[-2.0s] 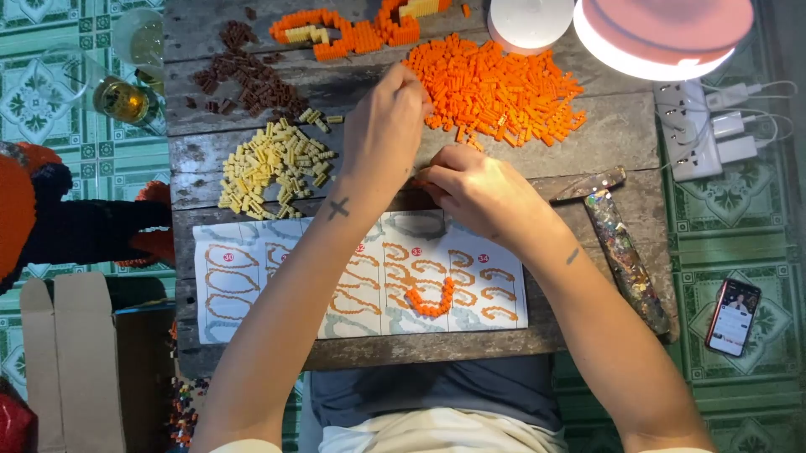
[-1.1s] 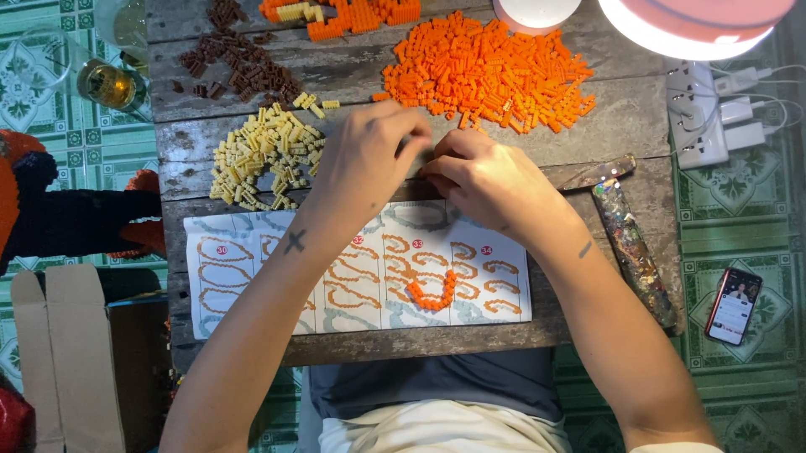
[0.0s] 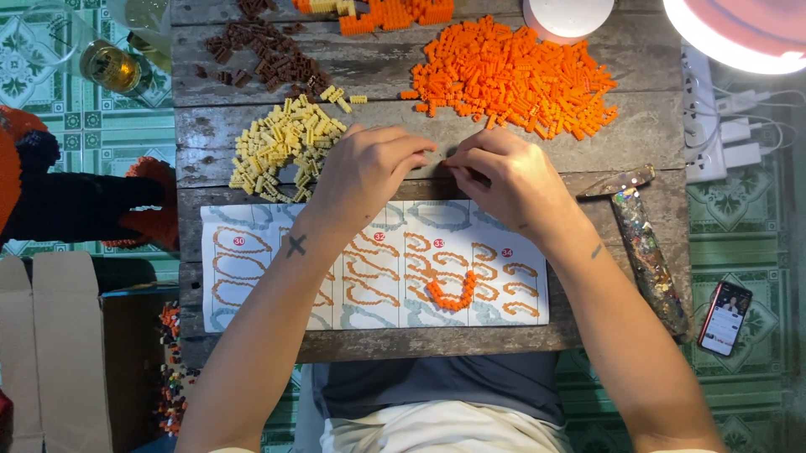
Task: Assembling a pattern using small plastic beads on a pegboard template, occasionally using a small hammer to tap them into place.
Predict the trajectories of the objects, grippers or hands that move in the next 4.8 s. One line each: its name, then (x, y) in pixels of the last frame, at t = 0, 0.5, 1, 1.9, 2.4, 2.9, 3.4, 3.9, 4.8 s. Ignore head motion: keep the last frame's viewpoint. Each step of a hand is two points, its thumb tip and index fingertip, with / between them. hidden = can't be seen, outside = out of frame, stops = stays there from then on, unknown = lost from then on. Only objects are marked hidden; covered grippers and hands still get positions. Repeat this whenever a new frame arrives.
curved orange bead assembly: (451, 299) (451, 299) (451, 299) (451, 299) (451, 299) (451, 299) (466, 303) (472, 306) (487, 297)
straight orange bead strip: (443, 160) (437, 153) (434, 152) (433, 154) (431, 155) (453, 157) (475, 230) (470, 270) (469, 267)
left hand: (427, 153)/(432, 150) (428, 147)/(434, 145) (427, 148)/(436, 147) (428, 149)/(437, 148) (430, 155)/(434, 151) (435, 169)/(438, 161) (447, 252)/(466, 236) (447, 288)/(457, 269) (450, 288)/(460, 268)
right hand: (460, 170)/(457, 165) (460, 162)/(454, 154) (455, 157)/(449, 153) (454, 162)/(451, 156) (462, 166)/(451, 154) (473, 298)/(471, 266) (482, 302)/(478, 275) (490, 309)/(490, 287) (482, 295)/(483, 281)

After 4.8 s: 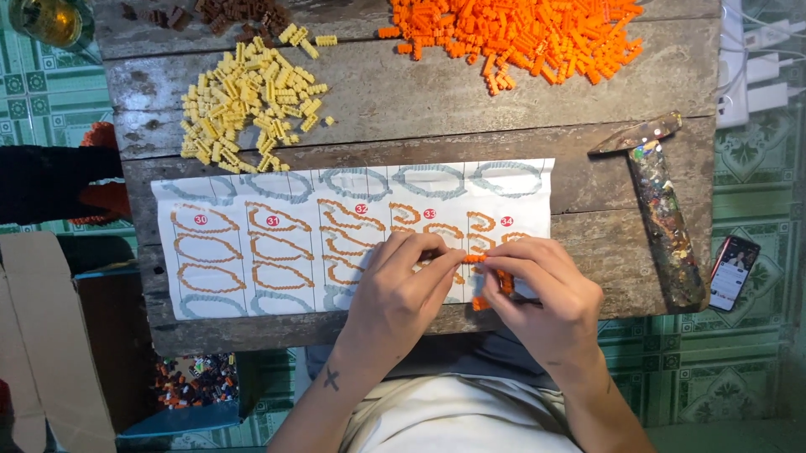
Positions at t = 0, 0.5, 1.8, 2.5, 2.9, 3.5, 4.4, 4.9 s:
curved orange bead assembly: (494, 284) (492, 285) (484, 281) (490, 266) stops
straight orange bead strip: (474, 258) (473, 258) (474, 251) (475, 235) stops
left hand: (451, 272)/(463, 250) (451, 273)/(463, 252) (450, 254)/(451, 219) (464, 200)/(443, 196) (459, 82)/(456, 72) (462, 19)/(465, 22) (445, 88)/(452, 58) (434, 85)/(442, 66)
right hand: (487, 278)/(490, 264) (485, 281)/(487, 266) (485, 262)/(492, 220) (527, 142)/(538, 117) (499, 43)/(512, 11) (524, 10)/(532, 7) (484, 78)/(482, 68) (480, 78)/(476, 65)

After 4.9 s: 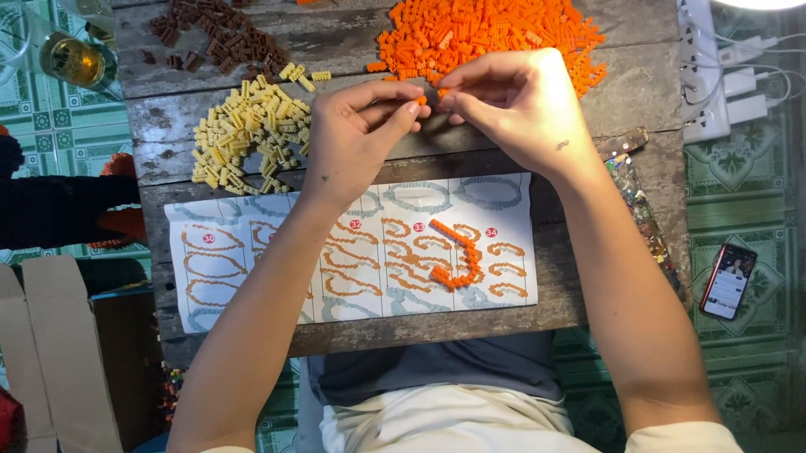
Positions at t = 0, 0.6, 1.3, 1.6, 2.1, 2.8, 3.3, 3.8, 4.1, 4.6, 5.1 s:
straight orange bead strip: (446, 232) (446, 232) (446, 232) (446, 232) (446, 232) (446, 232) (463, 225) stops
small orange bead cluster: (422, 99) (428, 105) (429, 109) (428, 108) (418, 108) (409, 97) (405, 94) (406, 105) (410, 105) (415, 104) (418, 106)
left hand: (414, 111)/(419, 96) (417, 110)/(386, 59) (421, 116)/(388, 57) (419, 117)/(388, 60) (421, 124)/(377, 61) (406, 114)/(410, 73) (406, 108)/(412, 81) (405, 107)/(418, 93) (406, 107)/(418, 92) (419, 123)/(422, 97) (420, 121)/(425, 101)
right hand: (451, 104)/(447, 93) (449, 96)/(444, 84) (443, 110)/(433, 101) (443, 110)/(431, 103) (434, 118)/(421, 104) (438, 168)/(445, 150) (462, 224)/(461, 210) (453, 227)/(470, 222) (453, 191)/(468, 207) (483, 109)/(484, 90) (474, 112)/(471, 93)

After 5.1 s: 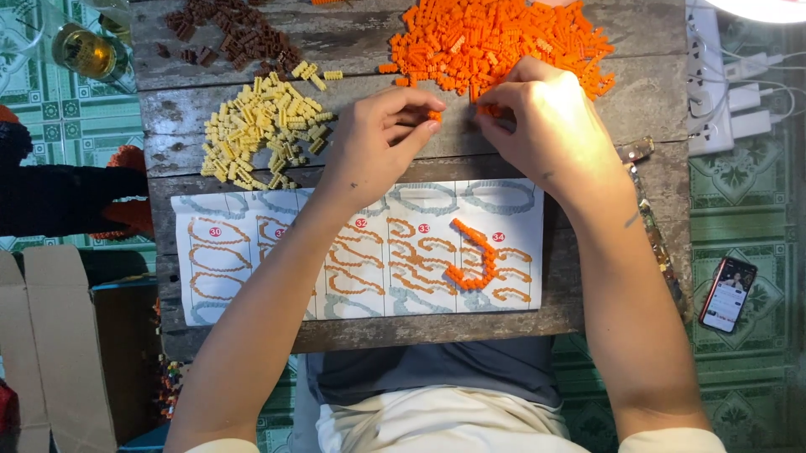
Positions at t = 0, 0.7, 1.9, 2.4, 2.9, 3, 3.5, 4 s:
small orange bead cluster: (433, 115) (437, 117) (446, 114) (442, 117) (442, 120) (443, 120) (450, 126) (453, 214)
left hand: (434, 130)/(441, 110) (437, 131)/(442, 111) (435, 125)/(442, 101) (435, 129)/(440, 105) (437, 140)/(442, 116) (437, 139)/(444, 114) (443, 137)/(452, 124) (441, 225)/(455, 204)
right hand: (488, 123)/(485, 104) (469, 165)/(462, 150) (468, 122)/(462, 114) (460, 128)/(456, 117) (486, 136)/(495, 132) (485, 201)/(475, 193) (494, 256)/(489, 228) (483, 248)/(482, 226)

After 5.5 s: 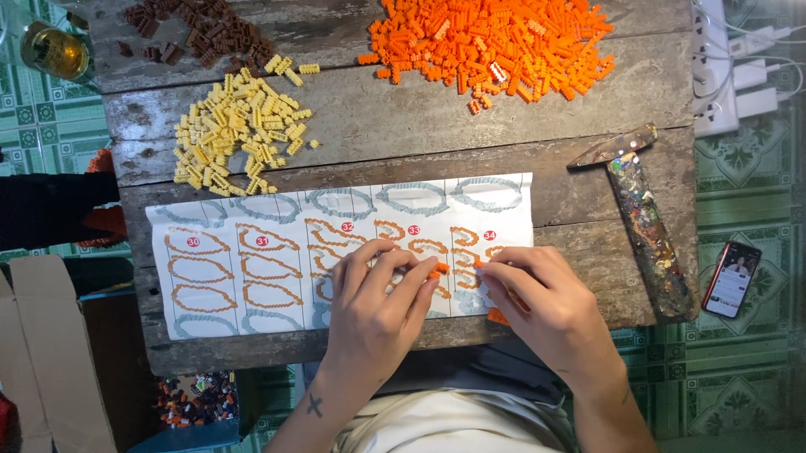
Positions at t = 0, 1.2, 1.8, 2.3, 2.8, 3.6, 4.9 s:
curved orange bead assembly: (500, 293) (475, 301) (522, 243) (519, 211) (524, 194) stops
paper pattern sheet: (344, 257) (344, 257) (344, 257) (366, 275) (372, 270) stops
small orange bead cluster: (438, 269) (443, 272) (496, 216) (489, 181) (481, 171) stops
left hand: (429, 283)/(434, 260) (435, 287)/(440, 263) (435, 298)/(443, 275) (464, 311)/(468, 285) (306, 157)/(307, 120) (304, 135)/(299, 115) (420, 167)/(418, 163)
right hand: (485, 285)/(483, 268) (469, 293)/(455, 269) (522, 236)/(525, 223) (521, 208)/(514, 186) (469, 275)/(461, 261) (465, 279)/(457, 265) (514, 232)/(483, 227)

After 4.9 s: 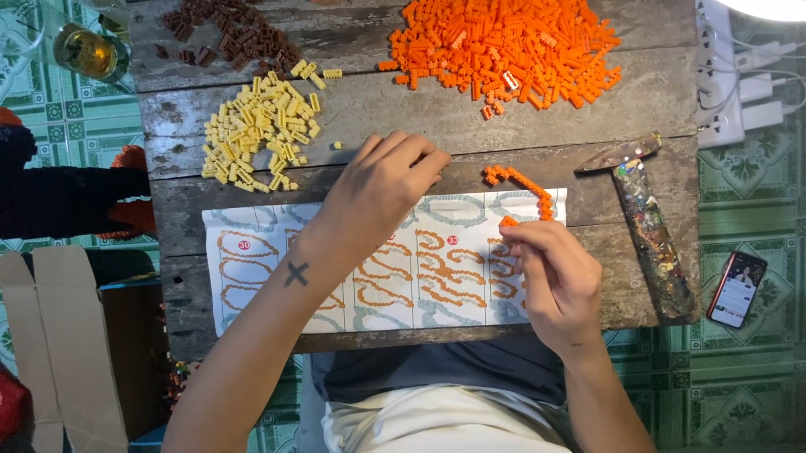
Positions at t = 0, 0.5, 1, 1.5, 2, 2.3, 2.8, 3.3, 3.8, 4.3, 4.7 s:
paper pattern sheet: (388, 264) (388, 264) (388, 264) (390, 264) (365, 271) (353, 270) stops
left hand: (439, 173)/(437, 169) (390, 146)/(404, 136) (323, 139)/(331, 118) (368, 258)/(363, 226) (337, 265)/(330, 232) (327, 267)/(320, 232) (323, 262)/(317, 233) (306, 232)/(312, 217) (332, 167)/(334, 143) (424, 157)/(433, 118) (302, 137)/(309, 124)
right hand: (528, 237)/(497, 231) (538, 237)/(507, 231) (554, 249)/(532, 234) (541, 249)/(520, 238) (513, 260)/(491, 249) (499, 278)/(487, 256) (480, 299)/(471, 280) (482, 293)/(473, 278) (486, 296)/(476, 279) (490, 297)/(479, 277) (492, 298)/(481, 279)

